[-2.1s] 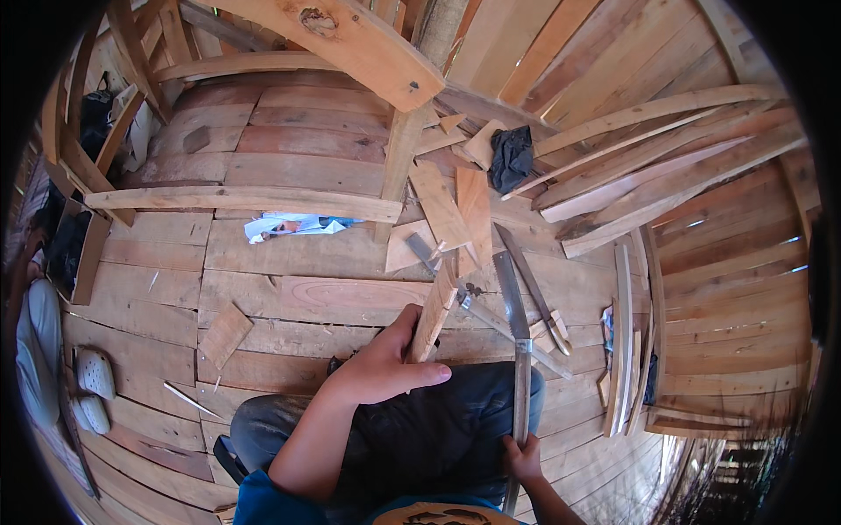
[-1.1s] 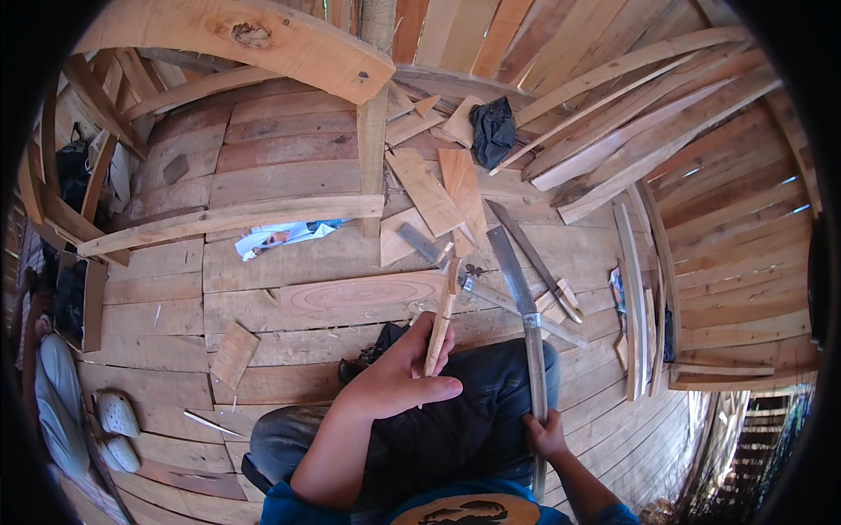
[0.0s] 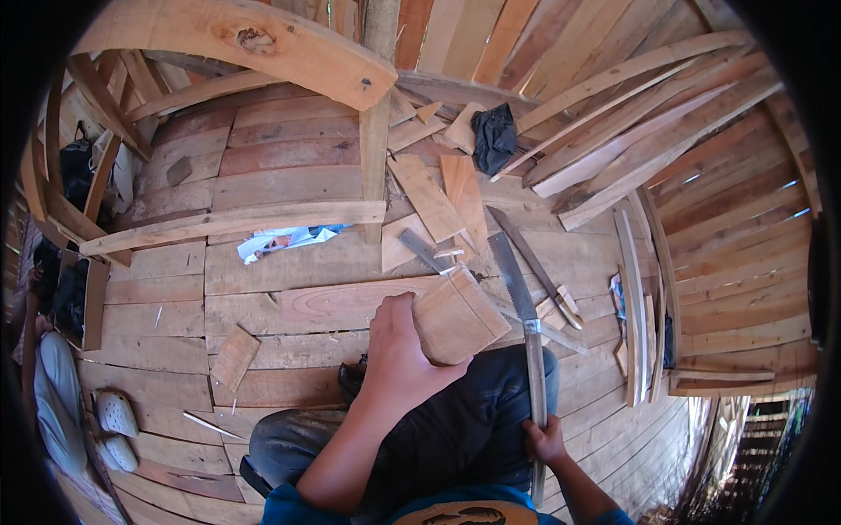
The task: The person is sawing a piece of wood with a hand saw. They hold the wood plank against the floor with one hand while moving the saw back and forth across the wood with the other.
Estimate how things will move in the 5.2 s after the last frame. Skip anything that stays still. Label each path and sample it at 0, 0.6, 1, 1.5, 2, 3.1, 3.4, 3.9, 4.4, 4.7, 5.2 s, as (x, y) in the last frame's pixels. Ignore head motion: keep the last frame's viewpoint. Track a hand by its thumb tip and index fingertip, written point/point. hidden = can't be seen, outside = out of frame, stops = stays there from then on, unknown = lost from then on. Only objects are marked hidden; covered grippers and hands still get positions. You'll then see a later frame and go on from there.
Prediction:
short flat wooden plank: (453, 319) (480, 351) (491, 367) (497, 401) (475, 417) (491, 350) (486, 356) (494, 379) stops
long-handled hand saw: (531, 328) (532, 327) (532, 328) (530, 326) (532, 326) (533, 320) (554, 330) (547, 398) (530, 410) (536, 408) (539, 412)
left hand: (461, 354)/(418, 296) (476, 361)/(454, 322) (486, 366)/(473, 341) (503, 371)/(487, 371) (515, 379)/(464, 379) (496, 389)/(475, 338) (485, 391)/(463, 346) (491, 410)/(468, 372) (489, 408)/(467, 367) (489, 408)/(467, 367) (491, 407)/(466, 378)
right hand: (525, 423)/(529, 429) (525, 422)/(529, 427) (524, 422)/(528, 428) (522, 423)/(527, 428) (524, 422)/(529, 428) (535, 410)/(530, 425) (555, 420)/(537, 430) (566, 478)/(575, 466) (563, 485)/(568, 463) (567, 485)/(572, 463) (571, 490)/(575, 467)

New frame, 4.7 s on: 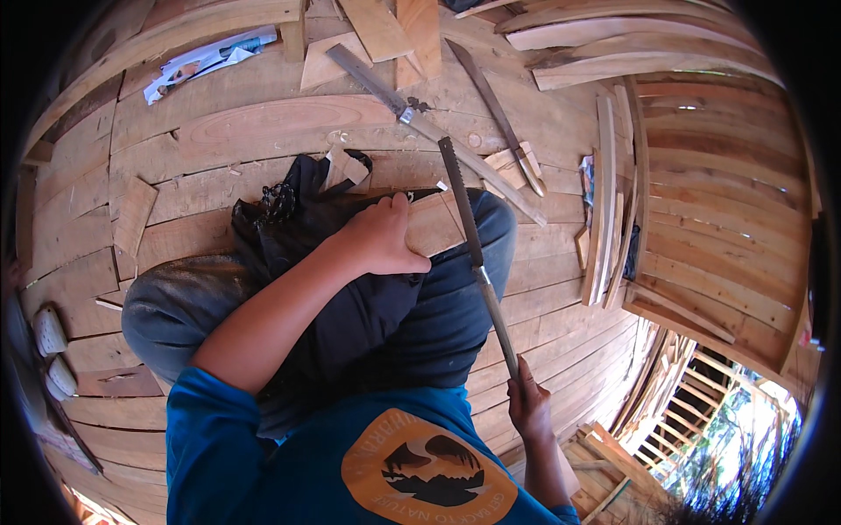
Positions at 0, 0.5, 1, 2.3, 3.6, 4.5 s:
short flat wooden plank: (428, 224) (425, 220) (425, 220) (431, 205) (410, 153) (462, 203)
long-handled hand saw: (481, 276) (484, 282) (483, 267) (497, 245) (483, 223) (511, 252)
left hand: (420, 264)/(396, 209) (421, 260)/(392, 222) (420, 257)/(390, 228) (421, 242)/(402, 229) (386, 171)/(392, 136) (443, 220)/(436, 207)
right hand: (511, 382)/(519, 355) (516, 390)/(523, 361) (512, 385)/(519, 357) (519, 373)/(529, 344) (526, 364)/(534, 331) (534, 396)/(546, 367)

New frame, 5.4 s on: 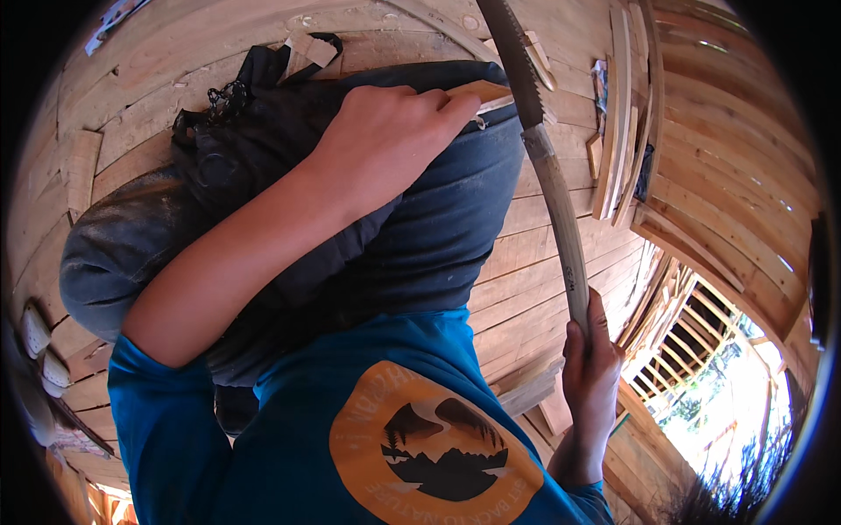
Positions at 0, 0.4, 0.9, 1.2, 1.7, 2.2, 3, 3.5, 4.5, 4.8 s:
short flat wooden plank: (473, 96) (479, 82) (470, 71) (465, 63) (464, 60) (461, 57) (437, 53) (454, 64) (472, 58) (473, 59)
long-handled hand saw: (539, 144) (537, 143) (532, 106) (534, 136) (533, 103) (538, 111) (519, 118) (531, 104) (560, 149) (546, 102)
left hand: (446, 109)/(443, 93) (440, 99)/(440, 81) (435, 96)/(431, 76) (434, 96)/(433, 77) (434, 94)/(432, 76) (432, 85)/(430, 67) (420, 76)/(421, 50) (431, 93)/(431, 74) (433, 90)/(439, 66) (433, 95)/(447, 72)
right hand: (574, 330)/(589, 291) (568, 328)/(584, 291) (570, 311)/(585, 271) (568, 322)/(584, 283) (575, 303)/(588, 263) (586, 303)/(601, 263) (562, 301)/(581, 257) (596, 290)/(611, 246) (596, 321)/(614, 279) (600, 295)/(616, 252)

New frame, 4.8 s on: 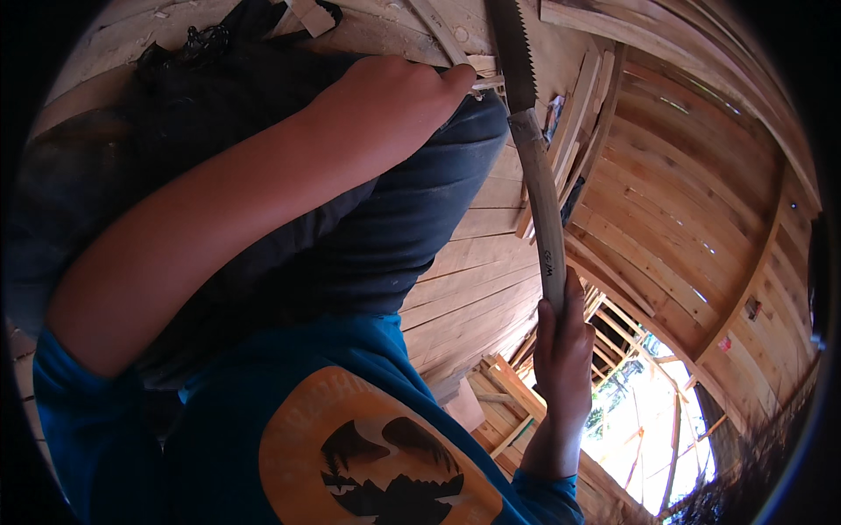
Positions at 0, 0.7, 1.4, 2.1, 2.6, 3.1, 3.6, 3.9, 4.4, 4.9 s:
short flat wooden plank: (482, 74) (469, 66) (446, 60) (411, 63) (414, 67) (413, 72) (459, 89) (461, 117) (466, 115) (465, 112)
long-handled hand saw: (524, 129) (519, 150) (538, 75) (534, 107) (480, 105) (474, 119) (507, 143) (491, 161) (489, 184) (489, 188)
left hand: (428, 96)/(452, 78) (426, 84)/(444, 60) (422, 87)/(428, 43) (389, 104)/(384, 26) (400, 111)/(396, 37) (417, 103)/(384, 39) (479, 118)/(430, 56) (470, 138)/(442, 76) (474, 127)/(440, 80) (471, 119)/(440, 75)
right hand: (543, 311)/(561, 274) (531, 317)/(552, 281) (540, 253)/(553, 226) (476, 229)/(477, 221) (481, 252)/(484, 235) (472, 269)/(478, 252) (486, 292)/(493, 275) (467, 298)/(469, 286) (461, 318)/(463, 304) (459, 322)/(460, 310)

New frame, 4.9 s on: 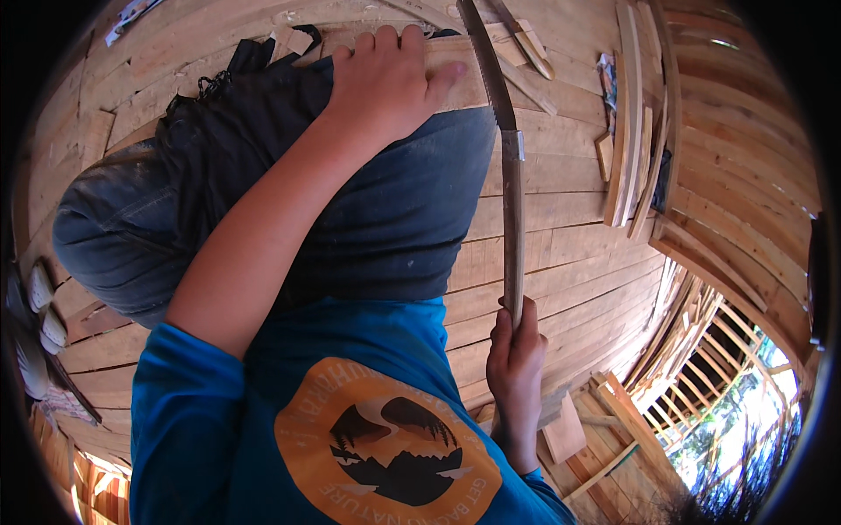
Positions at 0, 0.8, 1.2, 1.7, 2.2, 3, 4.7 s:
short flat wooden plank: (448, 70) (457, 90) (463, 78) (463, 67) (460, 62) (457, 52) (456, 66)
long-handled hand saw: (513, 146) (511, 136) (505, 125) (513, 160) (524, 173) (536, 154) (523, 107)
left hand: (454, 73)/(409, 45) (454, 66)/(415, 47) (451, 43)/(409, 40) (450, 36)/(406, 36) (441, 30)/(403, 31) (437, 25)/(409, 29) (438, 46)/(416, 39)
right hand: (503, 311)/(505, 297) (506, 297)/(506, 299) (495, 290)/(495, 291) (504, 306)/(504, 309) (518, 313)/(521, 318) (528, 283)/(527, 292) (536, 271)/(537, 291)

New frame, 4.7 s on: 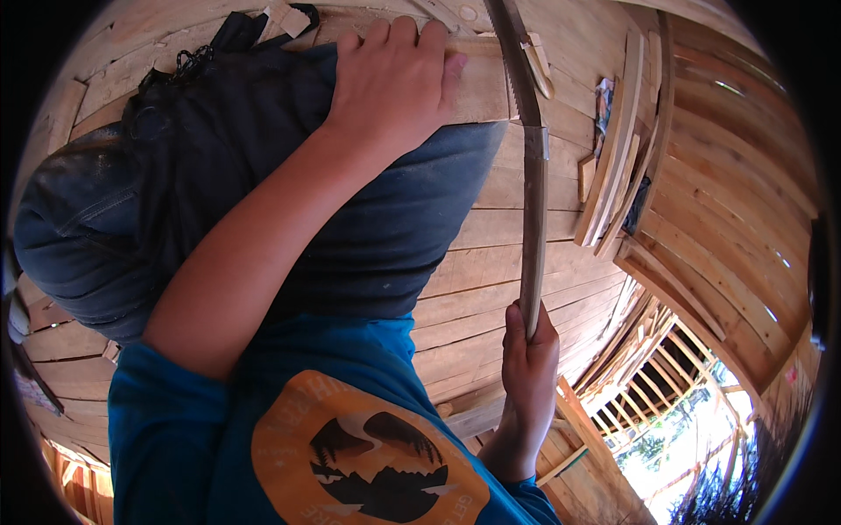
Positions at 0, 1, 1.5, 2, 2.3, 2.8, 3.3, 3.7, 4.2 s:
short flat wooden plank: (470, 81) (481, 88) (476, 85) (482, 91) (482, 89) (392, 27) outside outside outside
long-handled hand saw: (536, 144) (522, 89) (511, 64) (516, 71) (510, 74) (553, 41) outside stops
left hand: (457, 56)/(432, 42) (462, 55)/(438, 46) (462, 57)/(436, 47) (465, 56)/(437, 50) (462, 54)/(434, 53) (397, 84)/(357, 13) (288, 14)/outside (285, 42)/outside (292, 54)/outside
right hand: (513, 302)/(511, 320) (503, 263)/(500, 279) (508, 244)/(504, 259) (509, 246)/(502, 262) (508, 242)/(499, 258) (508, 207)/(474, 224) (475, 114)/(499, 111) outside outside

